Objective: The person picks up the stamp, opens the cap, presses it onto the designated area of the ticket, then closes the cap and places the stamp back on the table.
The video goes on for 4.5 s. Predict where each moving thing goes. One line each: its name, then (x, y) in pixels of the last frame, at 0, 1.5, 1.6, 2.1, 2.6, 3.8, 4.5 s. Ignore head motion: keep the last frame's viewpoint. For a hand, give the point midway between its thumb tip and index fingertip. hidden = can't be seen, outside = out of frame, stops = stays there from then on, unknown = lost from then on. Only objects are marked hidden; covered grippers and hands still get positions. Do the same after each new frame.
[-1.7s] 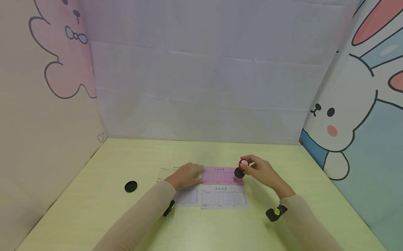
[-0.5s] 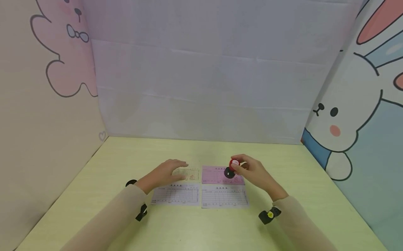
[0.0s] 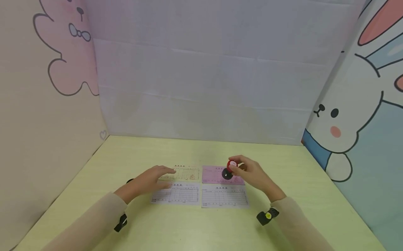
red-handled stamp with black base: (229, 170) (208, 182) (205, 182) (196, 187) (193, 192) stops
left hand: (172, 179) (159, 194) stops
right hand: (228, 164) (205, 176) (202, 177) (193, 183) (189, 186) (187, 188) (186, 189)

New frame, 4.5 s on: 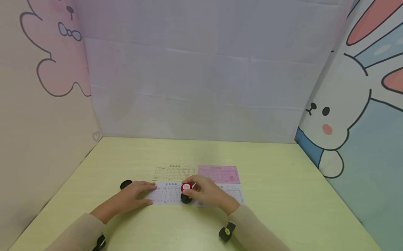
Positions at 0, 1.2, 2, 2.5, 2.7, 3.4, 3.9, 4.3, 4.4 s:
red-handled stamp with black base: (186, 193) (187, 193) (187, 193) (192, 188) (197, 184) (208, 179) (218, 178) (224, 180) (226, 182)
left hand: (154, 195) (154, 195) (154, 195) (154, 195) (154, 194) (165, 190) (187, 192) (197, 196) (199, 197)
right hand: (181, 189) (181, 190) (181, 189) (187, 183) (192, 179) (205, 175) (214, 174) (221, 176) (223, 177)

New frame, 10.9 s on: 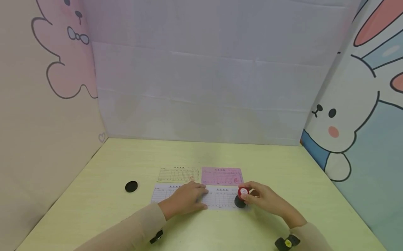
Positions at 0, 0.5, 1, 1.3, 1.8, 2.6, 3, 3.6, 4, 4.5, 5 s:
red-handled stamp with black base: (242, 197) (242, 197) (242, 196) (245, 192) (247, 190) (244, 188) (240, 187) (238, 189) stops
left hand: (207, 200) (207, 199) (207, 200) (206, 200) (206, 199) (191, 188) (171, 183) (144, 183) (135, 186) stops
right hand: (239, 192) (239, 191) (241, 190) (245, 186) (247, 186) (243, 184) stops

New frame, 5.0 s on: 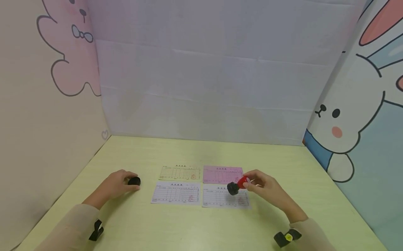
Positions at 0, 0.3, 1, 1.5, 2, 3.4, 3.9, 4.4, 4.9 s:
red-handled stamp with black base: (238, 185) (239, 185) (239, 186) (235, 187) (229, 185) (218, 180) stops
round black stamp cap: (134, 182) (140, 179) (158, 176) (175, 178) (187, 177) (203, 178) (206, 178) stops
left hand: (138, 183) (143, 180) (161, 178) (177, 179) (189, 178) (206, 178) (207, 179) stops
right hand: (243, 182) (243, 181) (243, 182) (241, 182) (236, 181) (225, 180) stops

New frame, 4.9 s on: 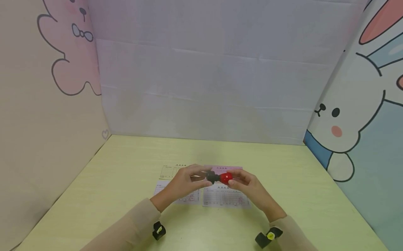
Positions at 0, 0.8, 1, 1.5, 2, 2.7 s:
red-handled stamp with black base: (220, 178) (222, 177) (225, 177) (235, 181) (248, 184) hidden
round black stamp cap: (209, 177) (211, 177) (213, 178) (227, 186) (243, 191) hidden
left hand: (210, 177) (210, 176) (208, 176) (197, 174) (188, 172) unknown
right hand: (227, 178) (229, 175) (231, 175) (238, 176) (246, 179) unknown

